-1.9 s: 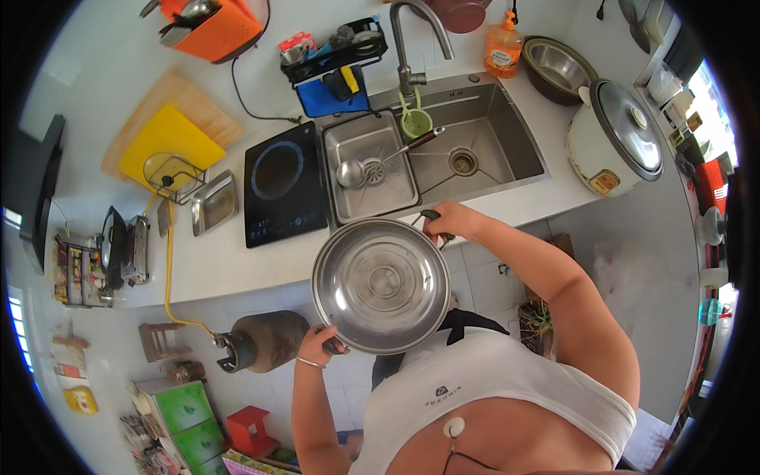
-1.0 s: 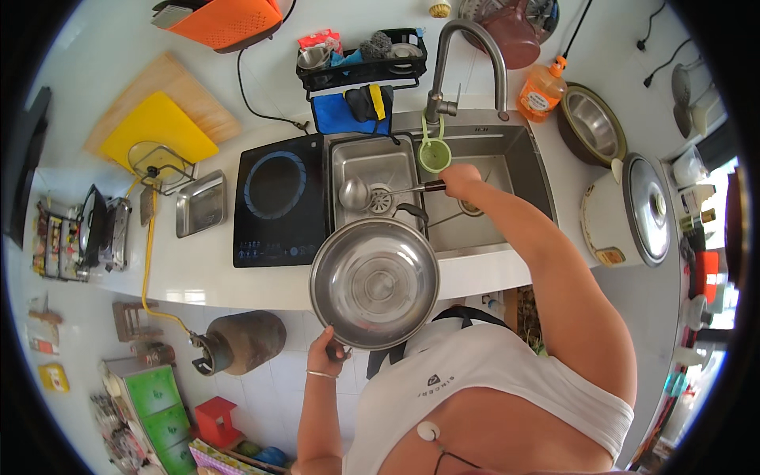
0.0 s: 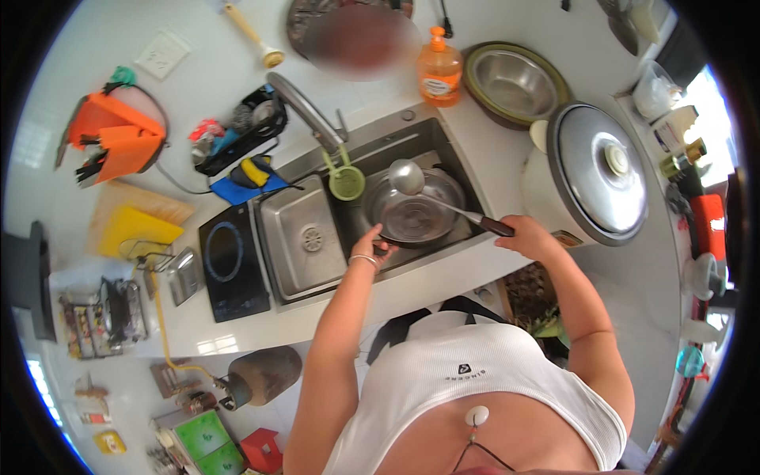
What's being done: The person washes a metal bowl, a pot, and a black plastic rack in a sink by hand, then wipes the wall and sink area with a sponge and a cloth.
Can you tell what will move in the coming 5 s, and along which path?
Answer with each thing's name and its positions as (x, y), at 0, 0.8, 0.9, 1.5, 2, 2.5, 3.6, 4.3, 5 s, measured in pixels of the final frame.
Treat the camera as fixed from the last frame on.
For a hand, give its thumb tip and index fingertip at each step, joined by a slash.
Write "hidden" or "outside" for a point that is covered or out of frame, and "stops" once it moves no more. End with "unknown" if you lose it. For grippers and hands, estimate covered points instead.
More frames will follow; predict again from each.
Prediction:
steel ladle with a brown handle: (451, 207) (418, 218) (426, 218) hidden hidden hidden (413, 202) (419, 214) (420, 210)
left hand: (378, 223)/(382, 236) (377, 231)/(384, 238) (382, 232)/(382, 239) (331, 307)/(317, 298) (344, 330)/(315, 312) (342, 328)/(312, 310) (315, 297)/(292, 282) (258, 136)/(255, 125) (231, 170)/(229, 128)
right hand: (496, 243)/(502, 231) (467, 237)/(470, 227) (477, 235)/(478, 224) (372, 135)/(349, 115) (369, 116)/(362, 113) (403, 141)/(395, 131) (417, 205)/(415, 205) (440, 230)/(436, 230) (447, 219)/(447, 218)

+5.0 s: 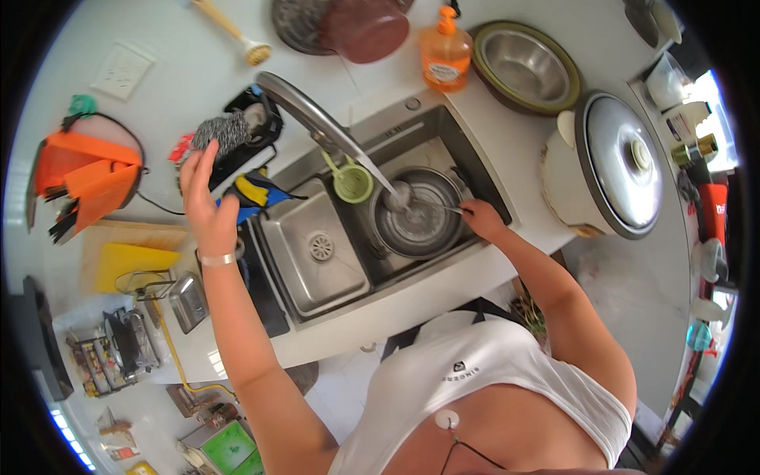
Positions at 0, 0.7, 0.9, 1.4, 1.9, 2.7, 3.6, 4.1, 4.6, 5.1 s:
steel ladle with a brown handle: (435, 204) (433, 207) (435, 223) (405, 255) (413, 255) (405, 252) (413, 262) (397, 231) (415, 209) (414, 219)
steel wool scrubber: (222, 132) (471, 215) (464, 212) (428, 200) (403, 220) (407, 216) (416, 205) (434, 201) hidden hidden
left hand: (225, 197)/(215, 145) (448, 227)/(450, 229) (442, 212)/(456, 220) (410, 268)/(413, 269) (412, 273)/(421, 266) (417, 275)/(414, 264) (383, 309)/(398, 277) (392, 282)/(387, 249) (424, 219)/(425, 228) (409, 218)/(416, 222)
right hand: (464, 212)/(463, 210) (461, 206)/(463, 198) (457, 200)/(456, 203) (431, 200)/(432, 188) (407, 225)/(401, 223) (412, 216)/(409, 208) (417, 207)/(408, 202) (432, 207)/(429, 198) (411, 185)/(405, 188) (414, 229)/(409, 217)

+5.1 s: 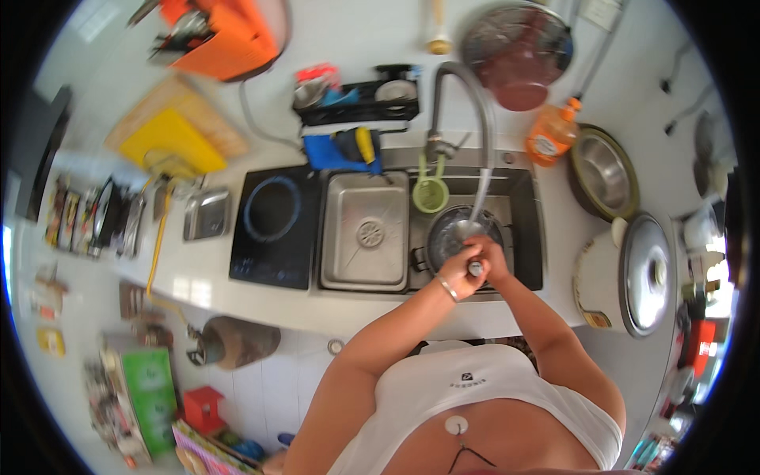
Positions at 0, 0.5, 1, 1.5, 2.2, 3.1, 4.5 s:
steel ladle with a brown handle: (473, 247) (505, 238) (593, 190) (692, 107) (703, 94) hidden hidden
left hand: (474, 242)/(478, 249) (432, 204)/(425, 190) (453, 155)/(462, 140) (446, 202)/(459, 178) (369, 303)/(361, 284) (369, 309)/(360, 289) (373, 311)/(365, 290)
right hand: (469, 255)/(469, 244) (500, 236)/(497, 239) (604, 173)/(595, 175) unknown

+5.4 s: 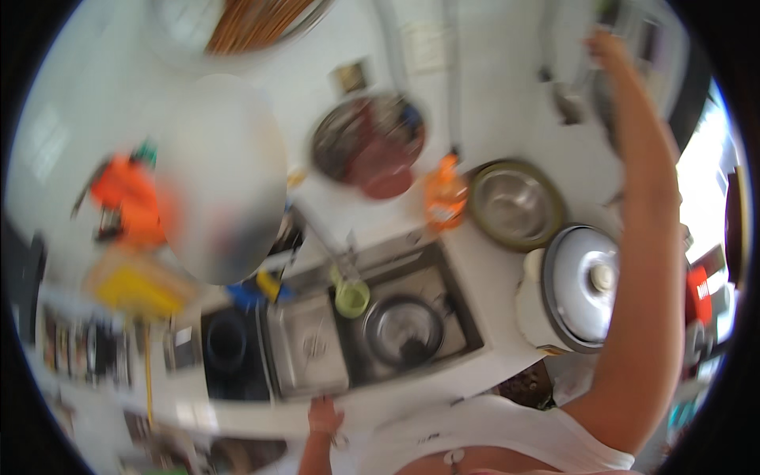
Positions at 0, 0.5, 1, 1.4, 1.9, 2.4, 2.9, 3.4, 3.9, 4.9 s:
steel pot with two black handles: (403, 331) (403, 331) (403, 331) (403, 331) (417, 335) stops
steel wool scrubber: (413, 351) (413, 351) (413, 351) (413, 351) (399, 316) (418, 313) (411, 318) (411, 346) (417, 339) (391, 345)
left hand: (343, 412)/(329, 396) (348, 414)/(331, 396) (348, 411)/(332, 393) (389, 367)/(375, 350) (380, 352)/(375, 343) stops

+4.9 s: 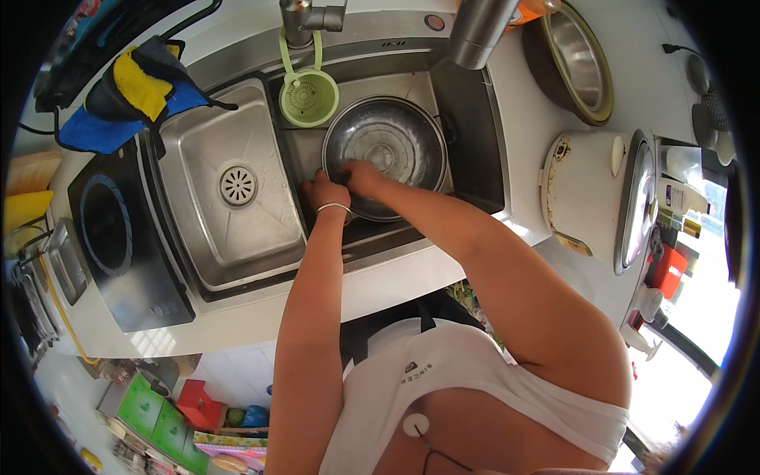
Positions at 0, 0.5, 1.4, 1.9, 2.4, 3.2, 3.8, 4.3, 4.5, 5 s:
steel wool scrubber: (344, 176) (368, 194) (387, 114) (399, 116) (392, 176) (349, 153) (378, 145) (400, 148) (359, 183) (331, 167)
right hand: (354, 186)/(348, 181) (384, 196)/(367, 197) (365, 122)/(375, 112) (392, 121)/(399, 114) (397, 190)/(389, 187) (354, 162)/(350, 155) (383, 157)/(373, 152) (402, 158)/(396, 153) (370, 189)/(362, 184) (341, 161)/(330, 143)

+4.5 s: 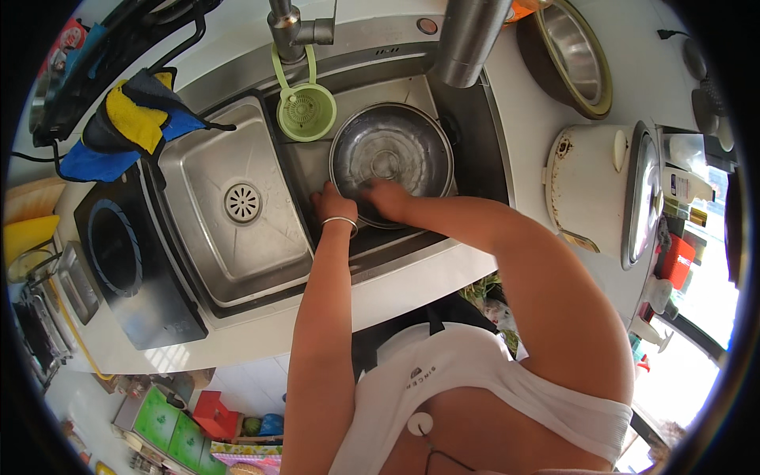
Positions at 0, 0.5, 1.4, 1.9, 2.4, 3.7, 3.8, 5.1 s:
steel pot with two black handles: (391, 164) (389, 163) (388, 164) (390, 163) (397, 172) (462, 277) (464, 284) (112, 270)
steel wool scrubber: (366, 190) (338, 176) (366, 121) (421, 147) (405, 160) hidden hidden (435, 189)
left hand: (341, 201)/(333, 185) (340, 201)/(331, 183) (337, 199)/(330, 184) (340, 195)/(334, 190) (358, 204)/(357, 210) (383, 366)/(407, 350) (384, 376)/(406, 362) (150, 319)/(152, 322)
right hand: (377, 196)/(369, 191) (347, 170)/(336, 152) (364, 139)/(363, 129) (421, 164)/(414, 159) (389, 175)/(385, 169) (434, 206)/(427, 186) (435, 205)/(430, 185) (439, 193)/(444, 174)

